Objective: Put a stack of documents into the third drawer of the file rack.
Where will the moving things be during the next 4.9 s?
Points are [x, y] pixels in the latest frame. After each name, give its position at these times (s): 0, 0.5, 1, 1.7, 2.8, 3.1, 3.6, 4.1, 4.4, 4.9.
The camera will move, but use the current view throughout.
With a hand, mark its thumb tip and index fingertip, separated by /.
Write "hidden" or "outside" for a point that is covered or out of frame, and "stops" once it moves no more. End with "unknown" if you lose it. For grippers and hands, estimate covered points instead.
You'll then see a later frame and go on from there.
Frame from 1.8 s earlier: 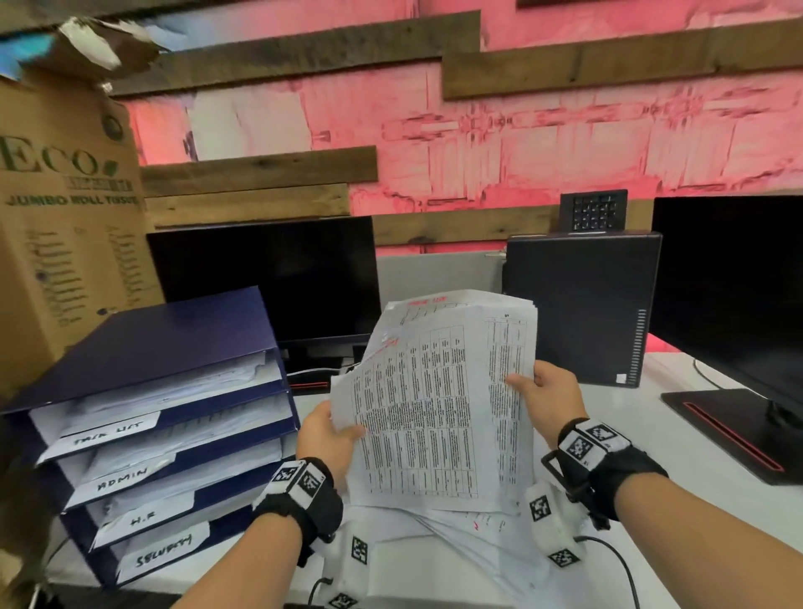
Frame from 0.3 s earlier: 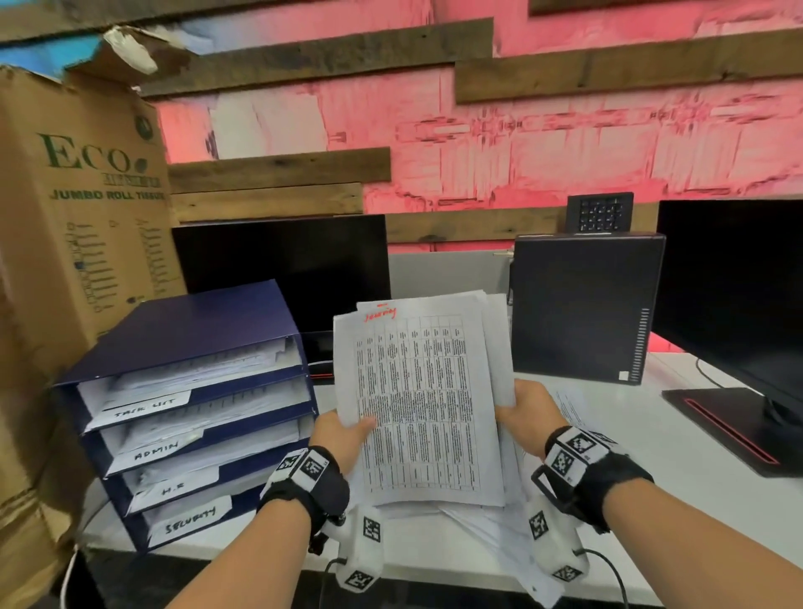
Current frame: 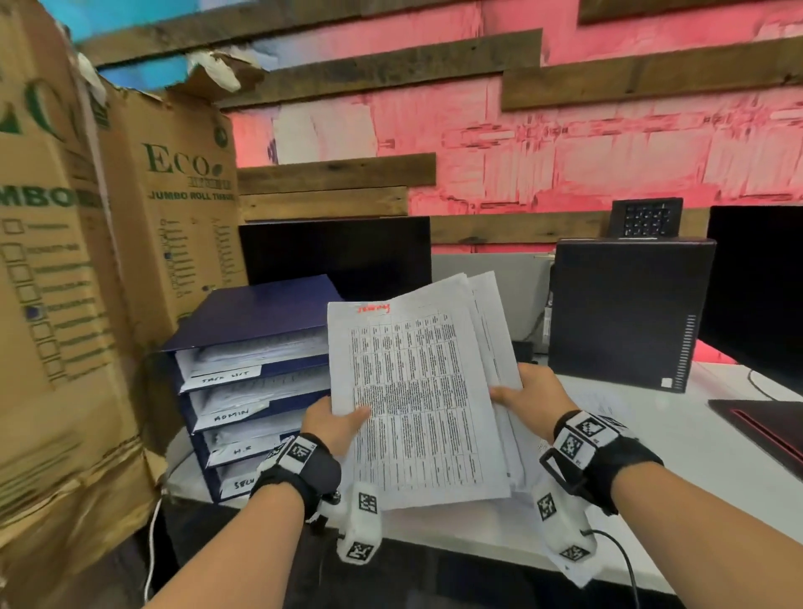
printed document stack with red Security heading: [414, 399] [321, 517] [293, 544] [307, 490] [308, 478] [307, 468] [316, 459] [318, 458] [320, 455] [322, 447]
printed document stack with red Task List heading: [497, 352] [419, 414] [406, 424] [414, 418] [401, 411] [400, 415] [405, 382] [400, 396] stops
left hand: [369, 407]/[357, 400] [248, 491]/[236, 507] [219, 554]/[198, 568] [245, 496]/[233, 512] [288, 548]/[274, 484] [276, 497]/[262, 493] [298, 480]/[295, 477] [303, 480]/[292, 474] [313, 477]/[299, 478] [302, 468]/[292, 462]
right hand: [481, 387]/[484, 372] [434, 402]/[434, 400] [419, 407]/[419, 400] [435, 402]/[435, 397] [411, 400]/[409, 400] [411, 399]/[409, 399] [422, 367]/[423, 368] [409, 378]/[407, 377] [411, 378]/[410, 377] [417, 379]/[417, 377]

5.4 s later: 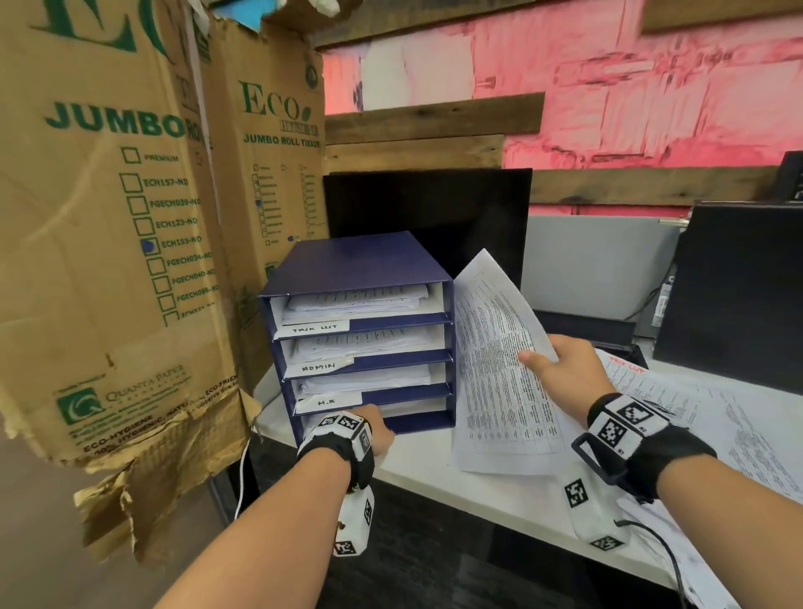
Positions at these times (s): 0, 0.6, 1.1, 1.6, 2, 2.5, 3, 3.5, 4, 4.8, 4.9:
printed document stack with red Security heading: [399, 408] [415, 414] hidden hidden hidden hidden hidden hidden hidden hidden hidden
printed document stack with red Task List heading: [502, 367] [518, 366] [465, 357] [362, 400] [367, 369] [382, 338] [360, 320] [361, 309] [359, 312] [346, 309] [346, 309]
left hand: [392, 433]/[376, 428] [437, 369]/[399, 362] [394, 369]/[397, 377] [273, 400]/[273, 434] [280, 364]/[294, 386] [332, 336]/[325, 354] [288, 329]/[282, 332] [317, 319]/[320, 322] [307, 331]/[309, 317] [461, 385]/[469, 392] [485, 391]/[490, 397]
right hand: [522, 346]/[517, 347] [555, 347]/[553, 356] [527, 357]/[521, 344] [440, 415]/[423, 394] [448, 360]/[436, 341] [458, 350]/[447, 336] [414, 333]/[418, 305] [407, 311]/[414, 305] [412, 342]/[402, 305] [617, 422]/[591, 402] [650, 438]/[624, 419]

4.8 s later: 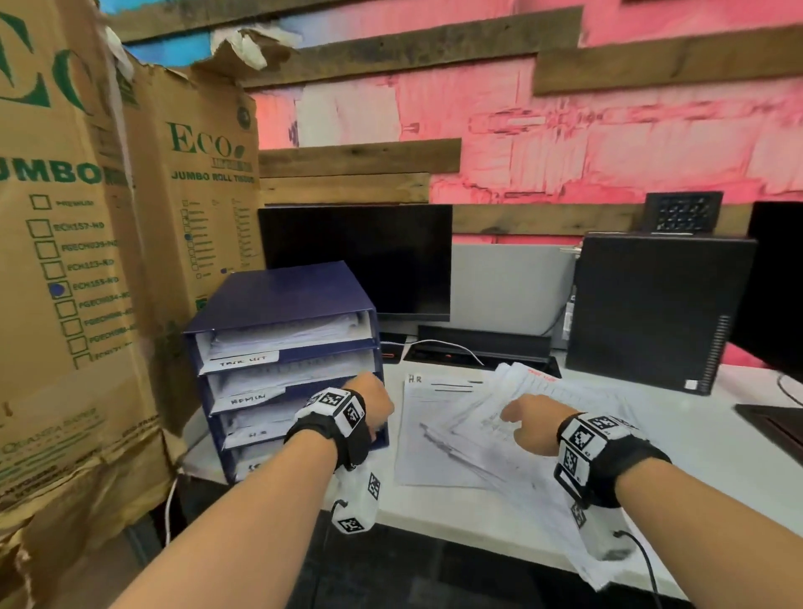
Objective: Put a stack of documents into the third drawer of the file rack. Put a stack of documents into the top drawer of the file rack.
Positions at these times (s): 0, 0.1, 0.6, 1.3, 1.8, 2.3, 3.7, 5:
printed sheets with red Task List heading: [514, 412] [514, 412] [551, 427] [546, 432] [534, 364] [499, 375] [452, 372] [284, 387]
printed sheets with red Security heading: hidden hidden hidden hidden [485, 286] [522, 277] [537, 346] [432, 355]
left hand: [385, 406]/[392, 411] [409, 409]/[413, 414] [501, 421]/[484, 421] [489, 430]/[473, 416] [463, 389]/[454, 388] [458, 398]/[454, 375] [381, 387]/[383, 395] [181, 391]/[190, 392]
right hand: [520, 427]/[501, 411] [547, 438]/[529, 423] [604, 472]/[587, 476] [611, 469]/[597, 476] [582, 401]/[588, 391] [561, 415]/[566, 397] [554, 375]/[545, 380] [473, 350]/[468, 362]

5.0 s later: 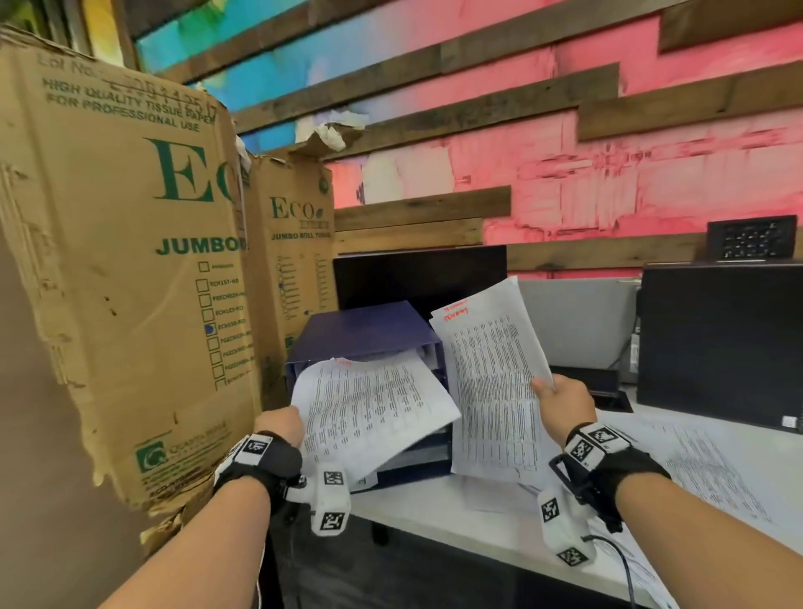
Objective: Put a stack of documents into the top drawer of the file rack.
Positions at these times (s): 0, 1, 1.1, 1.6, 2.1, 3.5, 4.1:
printed sheets with red Task List heading: [370, 408] [399, 381] [398, 377] [374, 374] [379, 376] [395, 357] [397, 355]
left hand: [288, 410]/[293, 412] [357, 371]/[338, 378] [353, 362]/[340, 385] [327, 379]/[310, 379] [355, 396]/[322, 370] [371, 377]/[362, 368] [378, 361]/[375, 357]
right hand: [536, 378]/[532, 389] [519, 382]/[515, 393] [518, 383]/[515, 395] [511, 384]/[509, 398] [514, 385]/[513, 401] [525, 382]/[523, 390] [537, 382]/[536, 390]

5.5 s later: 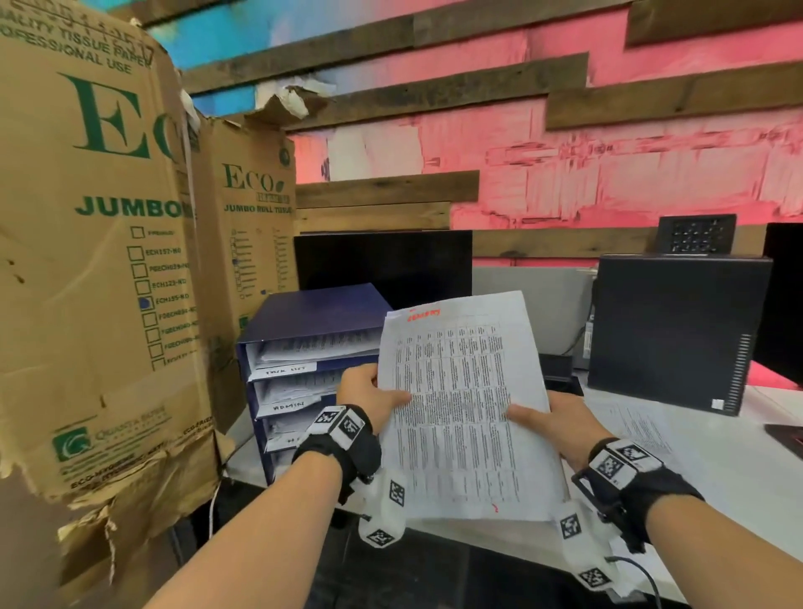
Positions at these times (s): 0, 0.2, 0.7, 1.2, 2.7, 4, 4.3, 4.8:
printed sheets with red Security heading: [462, 404] [446, 407] [439, 421] [432, 421] [398, 417] [426, 424] [365, 520] [357, 520]
left hand: [407, 394]/[399, 374] [387, 395]/[380, 375] [375, 410]/[372, 393] [374, 402]/[373, 387] [337, 401]/[337, 385] [375, 417]/[368, 409] [302, 503]/[300, 501] [297, 487]/[282, 495]
right hand: [507, 407]/[508, 405] [505, 405]/[502, 407] [507, 389]/[497, 399] [491, 396]/[491, 406] [473, 404]/[464, 411] [481, 428]/[476, 401] [405, 507]/[406, 494] [419, 502]/[421, 493]

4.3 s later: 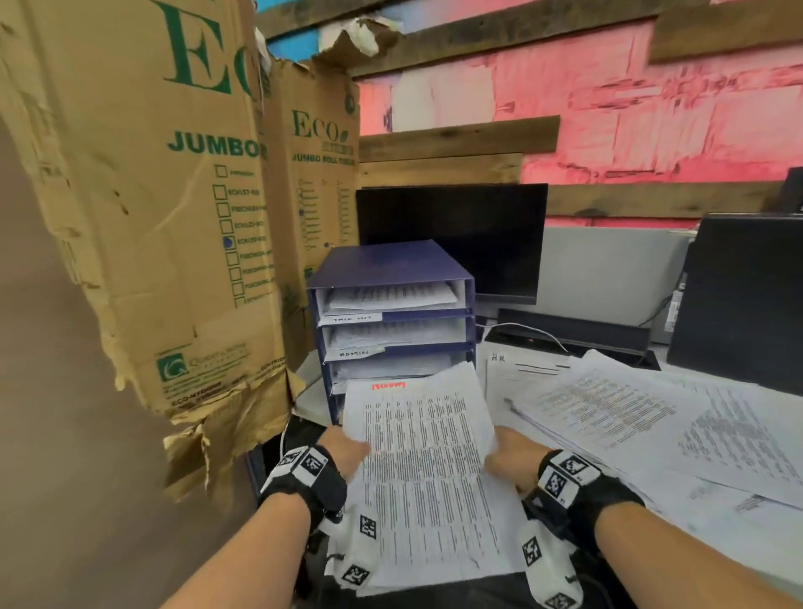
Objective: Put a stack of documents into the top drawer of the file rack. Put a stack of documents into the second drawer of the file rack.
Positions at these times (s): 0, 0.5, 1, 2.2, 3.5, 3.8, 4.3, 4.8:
printed sheets with red Security heading: [424, 467] [417, 468] [415, 444] [420, 413] [375, 409] stops
stack of printed table sheets with red heading: [602, 404] [602, 404] [602, 404] [602, 404] [613, 408] [595, 398] [568, 415] [572, 400]
left hand: [366, 444]/[363, 442] [361, 429]/[347, 435] [365, 439]/[350, 433] [373, 411]/[374, 398] [545, 417]/[536, 405] [526, 395]/[527, 385] [514, 414]/[506, 385] [503, 395]/[505, 387]
right hand: [468, 459]/[468, 448] [480, 457]/[480, 450] [458, 409]/[450, 400] [449, 400]/[443, 407] [662, 445]/[682, 470] [654, 428]/[674, 422] [616, 423]/[659, 418] [628, 419]/[651, 421]

